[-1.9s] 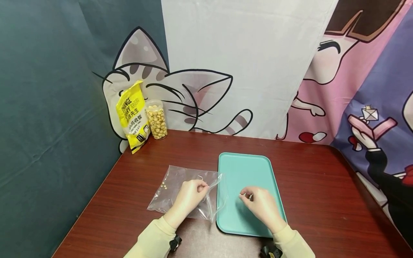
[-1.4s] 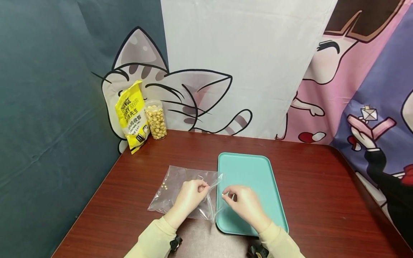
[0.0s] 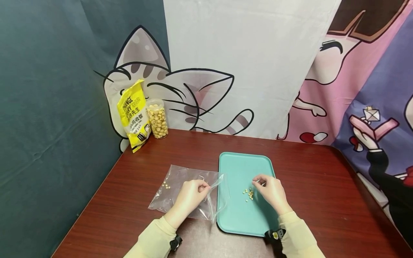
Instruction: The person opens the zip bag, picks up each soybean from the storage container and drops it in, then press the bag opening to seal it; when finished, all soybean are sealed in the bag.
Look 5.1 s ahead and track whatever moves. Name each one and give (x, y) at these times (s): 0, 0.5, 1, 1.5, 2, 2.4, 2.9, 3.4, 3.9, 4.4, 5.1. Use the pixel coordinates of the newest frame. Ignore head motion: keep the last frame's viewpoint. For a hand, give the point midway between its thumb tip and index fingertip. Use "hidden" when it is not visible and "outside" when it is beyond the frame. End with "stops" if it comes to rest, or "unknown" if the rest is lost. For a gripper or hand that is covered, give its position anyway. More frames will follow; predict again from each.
soybean: hidden hidden (248, 189) (248, 190) (250, 188) (245, 183) (227, 189) (224, 190) hidden hidden hidden
right hand: (253, 183) (251, 190) (250, 190) (250, 192) (251, 190) (245, 185) (228, 191) (225, 192) (237, 185) (253, 186) (254, 193)

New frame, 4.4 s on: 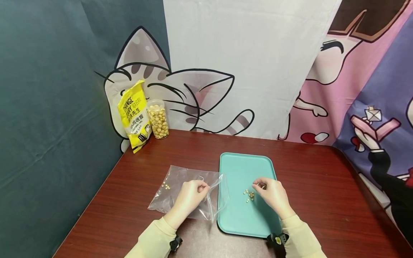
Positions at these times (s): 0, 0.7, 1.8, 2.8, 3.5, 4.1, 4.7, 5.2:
soybean: hidden (252, 192) (250, 189) (226, 195) hidden hidden hidden hidden
right hand: (253, 187) (254, 194) (251, 192) (226, 198) (235, 196) (251, 191) (249, 192) (247, 193)

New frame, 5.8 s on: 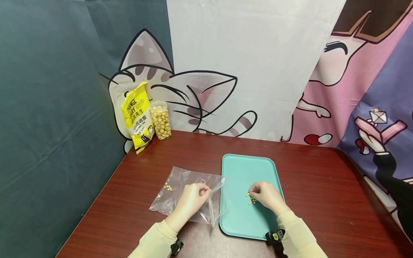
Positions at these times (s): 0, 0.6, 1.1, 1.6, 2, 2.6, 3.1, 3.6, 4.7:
soybean: (249, 193) (250, 193) (250, 188) (238, 192) (229, 195) hidden hidden hidden hidden
right hand: (250, 196) (252, 197) (250, 192) (239, 194) (230, 197) (236, 194) (248, 188) (250, 193) (247, 194)

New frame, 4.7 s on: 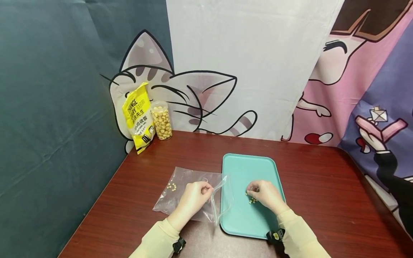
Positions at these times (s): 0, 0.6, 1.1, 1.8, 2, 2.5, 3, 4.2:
soybean: (247, 192) (235, 192) (228, 195) hidden hidden hidden hidden hidden
right hand: (247, 193) (236, 194) (228, 197) (231, 196) (235, 193) (245, 190) (253, 191) (247, 196)

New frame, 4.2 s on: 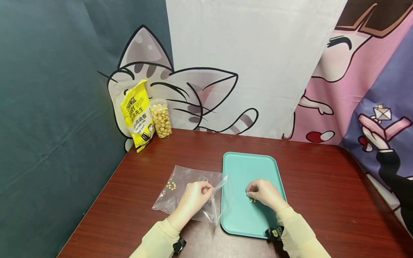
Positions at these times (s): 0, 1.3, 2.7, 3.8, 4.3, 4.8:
soybean: (247, 193) (247, 193) (229, 197) hidden hidden hidden
right hand: (248, 195) (248, 195) (229, 199) (254, 193) (258, 198) (256, 200)

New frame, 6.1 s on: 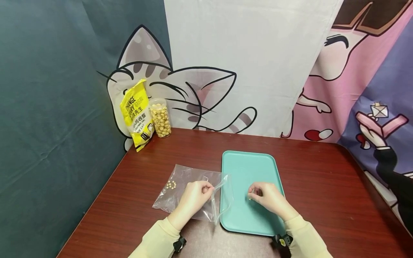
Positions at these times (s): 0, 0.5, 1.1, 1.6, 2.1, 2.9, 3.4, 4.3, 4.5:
soybean: (248, 194) (234, 196) (231, 196) hidden hidden hidden hidden hidden hidden
soybean: hidden hidden hidden hidden (255, 199) (257, 200) (256, 197) (234, 196) (230, 197)
right hand: (249, 197) (235, 198) (231, 199) (243, 194) (255, 196) (259, 202) (257, 199) (234, 199) (231, 200)

